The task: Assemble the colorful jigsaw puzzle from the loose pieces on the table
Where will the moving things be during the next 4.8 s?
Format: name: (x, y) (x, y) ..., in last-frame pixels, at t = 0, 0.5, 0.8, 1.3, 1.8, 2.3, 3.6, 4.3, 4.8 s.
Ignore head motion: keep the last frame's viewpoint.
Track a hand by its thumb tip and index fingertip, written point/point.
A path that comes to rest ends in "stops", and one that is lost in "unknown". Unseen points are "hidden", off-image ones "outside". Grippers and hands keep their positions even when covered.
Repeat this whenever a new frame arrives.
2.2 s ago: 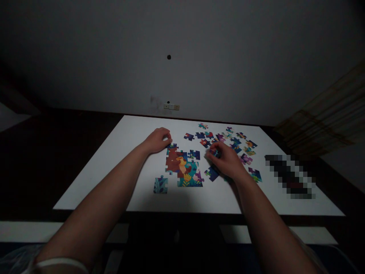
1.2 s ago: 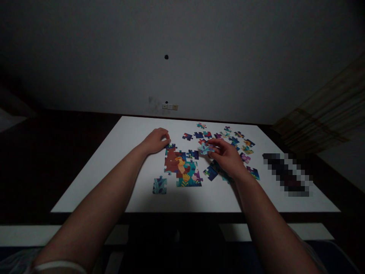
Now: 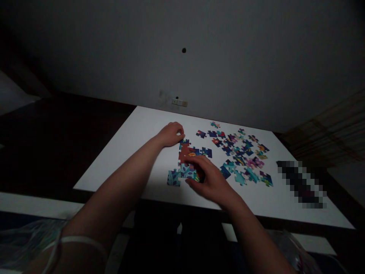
teal corner puzzle piece with blue sprig: (174, 178) (174, 178) (174, 178) (174, 178) (172, 177) (165, 174) (164, 171) (173, 169) (177, 169)
left hand: (183, 136)/(183, 136) (183, 136)/(183, 137) (183, 136)/(182, 137) (183, 136)/(182, 136) (183, 136)/(182, 137) (183, 136)/(182, 136) (163, 177)/(164, 163) (170, 173)/(171, 162) (171, 172)/(175, 168)
right hand: (189, 179)/(184, 161) (187, 189)/(182, 176) (180, 199)/(177, 182) (182, 197)/(178, 183) (174, 201)/(169, 189) (164, 199)/(162, 183) (178, 189)/(177, 170) stops

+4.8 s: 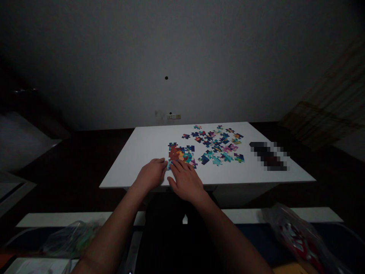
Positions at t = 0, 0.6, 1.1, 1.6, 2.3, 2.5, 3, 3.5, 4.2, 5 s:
left hand: (165, 168)/(169, 166) (168, 168)/(170, 159) (171, 140)/(167, 136) stops
right hand: (169, 177)/(170, 165) (173, 178)/(170, 165) (194, 149)/(189, 148) (195, 154)/(186, 148) (195, 151)/(190, 148) (196, 150)/(188, 146) (195, 150)/(186, 146) (193, 150)/(186, 145) (192, 151)/(185, 144) (190, 149)/(184, 144)

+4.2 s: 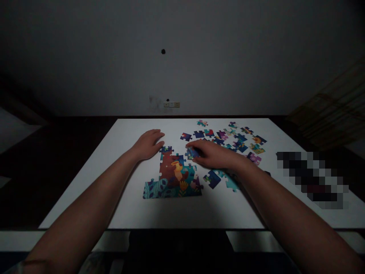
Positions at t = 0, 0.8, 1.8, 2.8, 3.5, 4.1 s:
dark blue puzzle piece with green tip: (193, 153) (190, 153) (214, 136) (212, 137) hidden hidden
right hand: (194, 159)/(184, 149) (191, 157)/(183, 149) (217, 136)/(213, 134) (215, 136)/(212, 135) (231, 165)/(225, 153) unknown

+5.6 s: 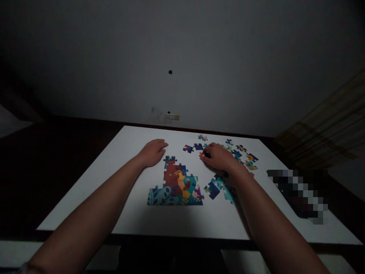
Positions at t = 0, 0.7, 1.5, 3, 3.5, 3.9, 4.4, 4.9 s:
navy puzzle piece with red flower: (204, 155) (189, 153) (159, 167) stops
left hand: (164, 150)/(167, 145) (173, 149)/(175, 147) (162, 168)/(162, 165) (165, 156)/(158, 158) stops
right hand: (201, 156)/(204, 155) (189, 154)/(188, 149) (185, 168)/(180, 166) (210, 145)/(208, 141) (215, 155)/(215, 153) (214, 156)/(212, 151) (212, 156)/(212, 152) (215, 146)/(216, 148)

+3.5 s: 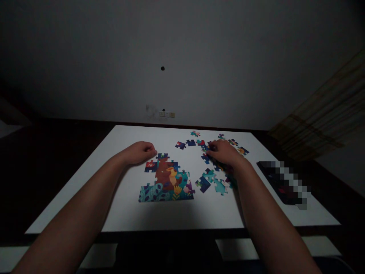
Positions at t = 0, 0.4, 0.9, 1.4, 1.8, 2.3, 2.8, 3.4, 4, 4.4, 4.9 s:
dark blue puzzle piece with green tip: hidden hidden hidden (211, 146) (214, 142) (208, 147) (207, 148) (204, 150) (202, 147) (197, 152) (196, 154)
right hand: (208, 151)/(208, 149) (207, 152)/(205, 148) (205, 152)/(205, 148) (207, 142)/(208, 144) (215, 135)/(214, 138) (210, 144)/(207, 141) (209, 141)/(206, 144) (205, 147)/(202, 146) (203, 144)/(202, 142) (198, 146)/(197, 147) (215, 132)/(210, 135)

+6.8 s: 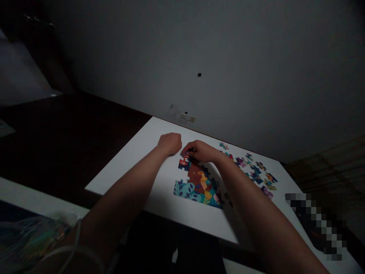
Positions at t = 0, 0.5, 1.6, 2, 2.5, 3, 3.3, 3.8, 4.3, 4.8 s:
left hand: (179, 140)/(178, 141) (175, 140)/(175, 139) (186, 154)/(185, 147) (189, 148)/(183, 147) (184, 146)/(183, 147) (186, 146)/(182, 146) stops
right hand: (187, 155)/(181, 157) (183, 157)/(178, 154) (250, 163)/(243, 160) (246, 163)/(241, 161) (239, 165)/(236, 165) (242, 163)/(238, 164) (232, 162)/(229, 164) (229, 162)/(226, 162) stops

